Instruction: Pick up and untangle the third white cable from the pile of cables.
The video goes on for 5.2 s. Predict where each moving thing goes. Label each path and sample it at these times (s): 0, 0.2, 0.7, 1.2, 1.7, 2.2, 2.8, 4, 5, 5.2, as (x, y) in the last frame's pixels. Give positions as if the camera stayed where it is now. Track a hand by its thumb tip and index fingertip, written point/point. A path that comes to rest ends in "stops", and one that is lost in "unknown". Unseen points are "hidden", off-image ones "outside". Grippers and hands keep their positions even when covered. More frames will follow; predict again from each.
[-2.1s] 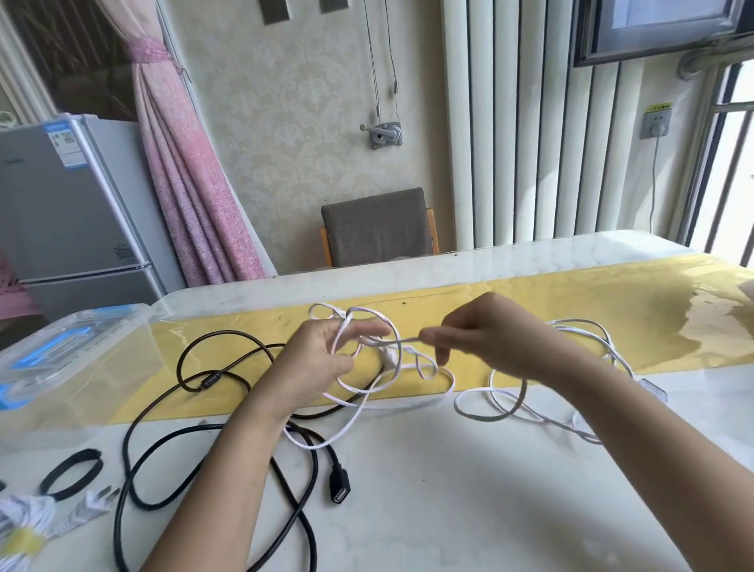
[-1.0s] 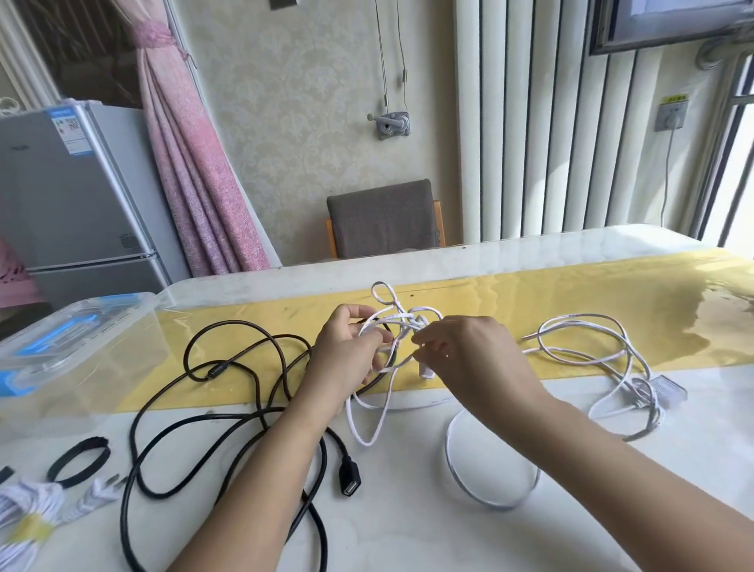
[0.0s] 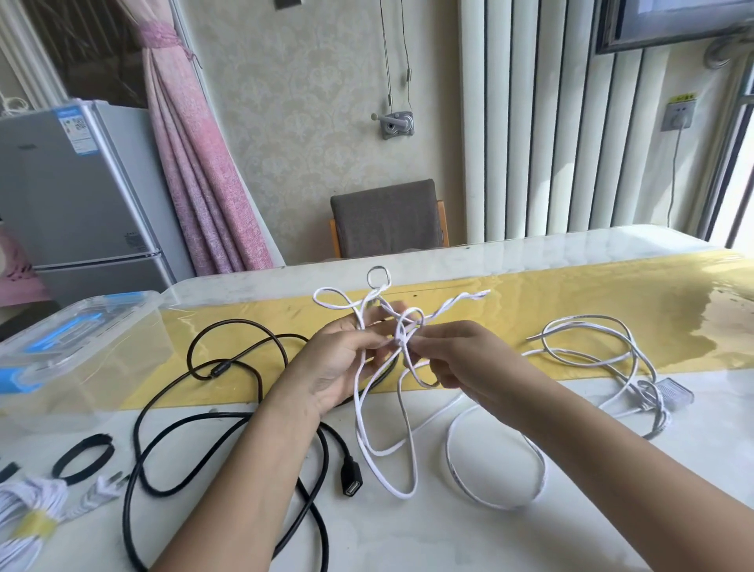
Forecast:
long white power cable: (403, 336) (401, 330) (410, 322) (463, 347) (460, 336) (461, 339) (470, 351) (452, 357) (471, 352) (479, 368)
left hand: (395, 339)/(407, 310) (357, 319)/(350, 261) (288, 315)/(288, 292) (382, 297)/(394, 273) (442, 333)/(441, 333) (382, 317)/(381, 339) (434, 330)/(439, 350) (391, 329)/(402, 338) (363, 293)/(384, 296) (422, 340)/(441, 294)
right hand: (407, 343)/(396, 360) (408, 347)/(383, 331) (513, 287)/(500, 265) (482, 308)/(460, 253) (461, 317)/(445, 266) (475, 292)/(471, 249) (481, 293)/(481, 300) (496, 256)/(471, 272) (503, 265)/(500, 277) (478, 289)/(460, 299)

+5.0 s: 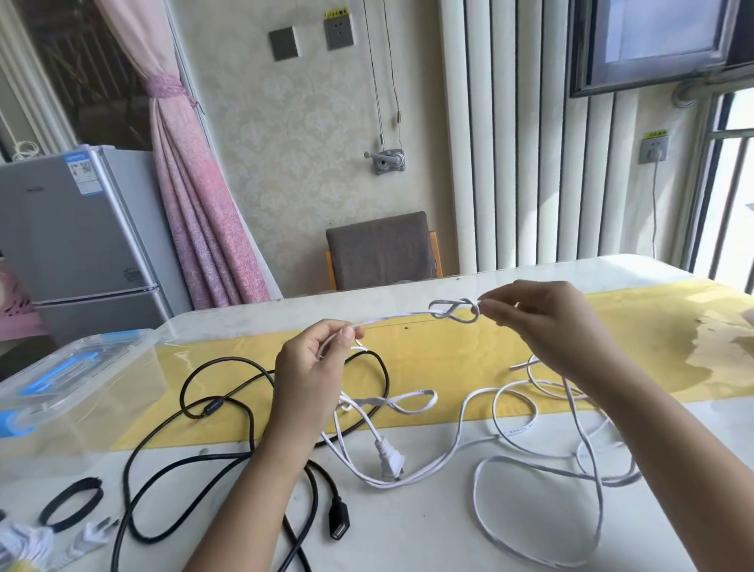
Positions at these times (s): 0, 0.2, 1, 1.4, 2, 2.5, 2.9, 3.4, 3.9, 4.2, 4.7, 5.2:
long white power cable: (454, 389) (461, 405) (455, 415) (451, 429) (451, 433) (449, 440) (443, 436) (439, 418) (442, 438) (435, 434) (434, 446) (445, 438)
left hand: (350, 333)/(369, 336) (406, 379)/(424, 333) (392, 333)/(425, 357) (418, 363)/(406, 363) (416, 355)/(406, 359) (436, 376)/(420, 363) (392, 367)/(389, 384) (370, 345)/(381, 347) (422, 350)/(426, 345) (385, 342)/(383, 339) (370, 369)/(376, 374) (394, 346)/(391, 343)
right hand: (481, 304)/(478, 317) (457, 328)/(441, 338) (428, 361)/(413, 367) (416, 377)/(419, 373) (403, 362)/(423, 367) (414, 338)/(433, 357) (395, 354)/(401, 351) (417, 351)/(390, 349) (411, 341)/(399, 337) (395, 348)/(385, 346) (403, 345)/(386, 345) (415, 335)/(399, 346)

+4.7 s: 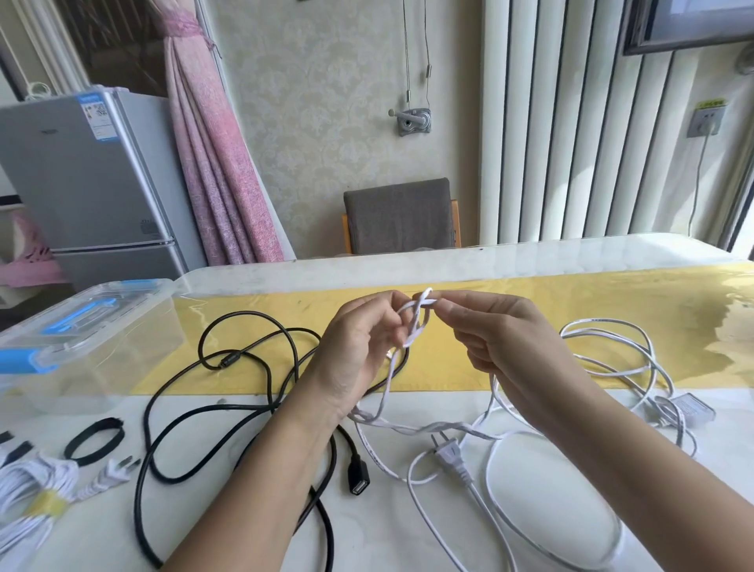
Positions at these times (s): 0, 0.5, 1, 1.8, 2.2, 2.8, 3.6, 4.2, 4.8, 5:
long white power cable: (465, 413) (475, 406) (486, 409) (511, 355) (520, 320) (430, 379) (513, 343) (495, 377) (503, 311) (516, 314)
left hand: (400, 329)/(408, 334) (425, 308)/(422, 304) (451, 337)/(450, 324) (342, 317)/(346, 299) (220, 286)/(219, 281) (358, 283)/(342, 291) (249, 323)/(229, 298) (448, 299)/(452, 290) (236, 272)/(234, 274) (216, 314)/(190, 309)
right hand: (437, 307)/(417, 306) (449, 297)/(431, 308) (483, 280)/(467, 292) (689, 255)/(690, 239) (731, 256)/(730, 239) (416, 339)/(414, 321) (713, 235)/(699, 244) (456, 316)/(450, 346) (585, 237)/(585, 270) (719, 189)/(696, 231)

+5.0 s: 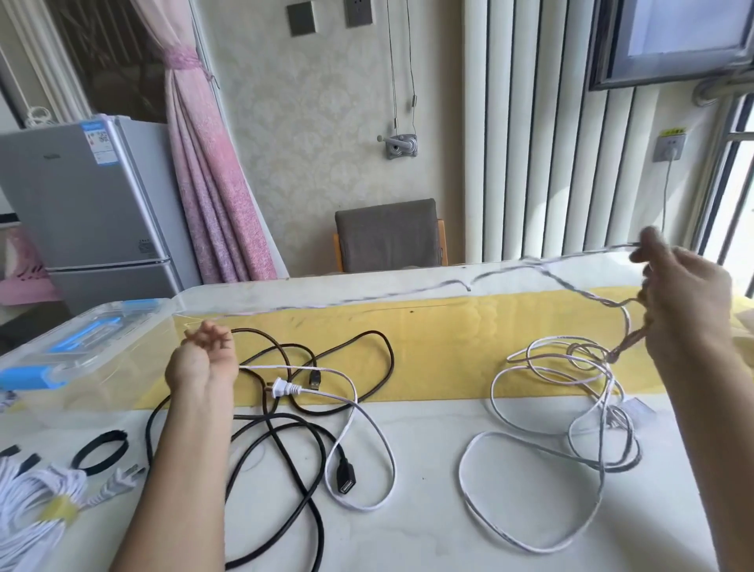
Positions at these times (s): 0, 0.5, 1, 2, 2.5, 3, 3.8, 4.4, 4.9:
long white power cable: (483, 330) (476, 387) (484, 383) (494, 357) (491, 388) (491, 337) (482, 346) (478, 364) (454, 357)
left hand: (217, 332)/(194, 327) (335, 287)/(330, 324) (388, 313)/(374, 342) (249, 328)/(257, 317) (449, 339)/(451, 354) (346, 288)/(349, 272) (247, 324)/(228, 310) (430, 311)/(443, 337) (447, 329)/(442, 344)
right hand: (644, 225)/(628, 259) (472, 304)/(465, 326) (502, 312)/(499, 312) (559, 240)/(554, 256) (461, 339)/(455, 345) (591, 233)/(611, 261) (616, 230)/(597, 224) (459, 343)/(446, 327) (452, 316)/(467, 331)

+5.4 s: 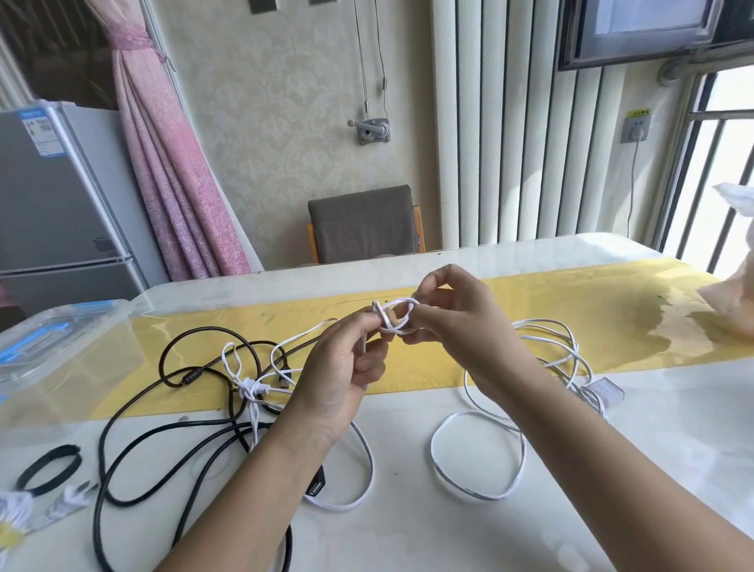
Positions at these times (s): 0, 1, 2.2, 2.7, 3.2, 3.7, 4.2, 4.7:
long white power cable: (401, 342) (384, 367) (368, 368) (379, 377) (378, 345) (360, 379) (368, 357) (375, 365)
left hand: (387, 322)/(403, 320) (373, 333)/(390, 341) (331, 319)/(346, 309) (366, 311)/(369, 333) (247, 308)/(252, 324) (334, 294)/(340, 329) (254, 292)/(258, 318) (324, 305)/(342, 307)
right hand: (404, 311)/(420, 299) (393, 366)/(388, 363) (478, 282)/(466, 290) (380, 331)/(393, 371) (542, 238)/(514, 257) (331, 373)/(361, 376) (523, 216)/(516, 226) (464, 286)/(450, 273)

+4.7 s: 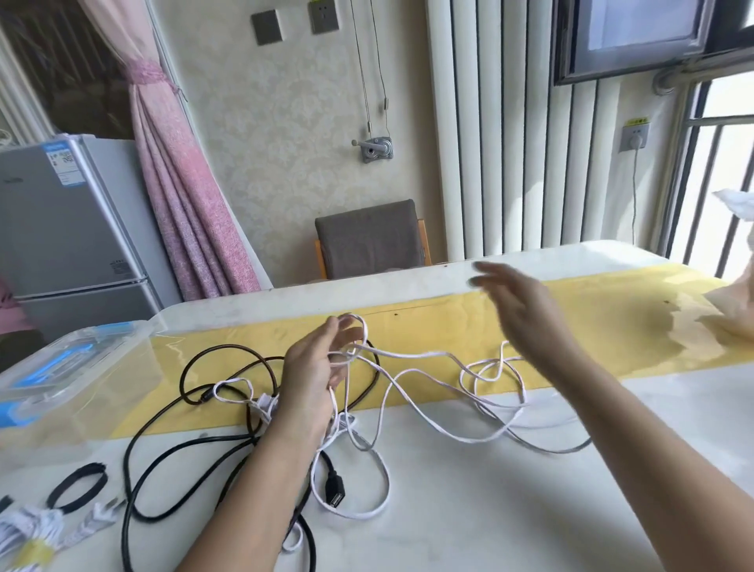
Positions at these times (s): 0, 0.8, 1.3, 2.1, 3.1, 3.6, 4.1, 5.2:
long white power cable: (389, 377) (378, 376) (388, 374) (399, 384) (397, 384) (386, 383) (399, 372) (407, 365)
left hand: (338, 320)/(356, 322) (249, 306)/(271, 324) (361, 318)/(385, 330) (259, 299)/(281, 321) (392, 334)/(400, 361) (253, 309)/(275, 319) (369, 322)/(384, 349) (390, 349)/(383, 385)
right hand: (472, 297)/(458, 286) (589, 267)/(574, 273) (422, 378)/(391, 345) (595, 278)/(591, 292) (393, 339)/(402, 381) (591, 229)/(546, 242) (376, 370)/(382, 339) (505, 231)/(509, 266)

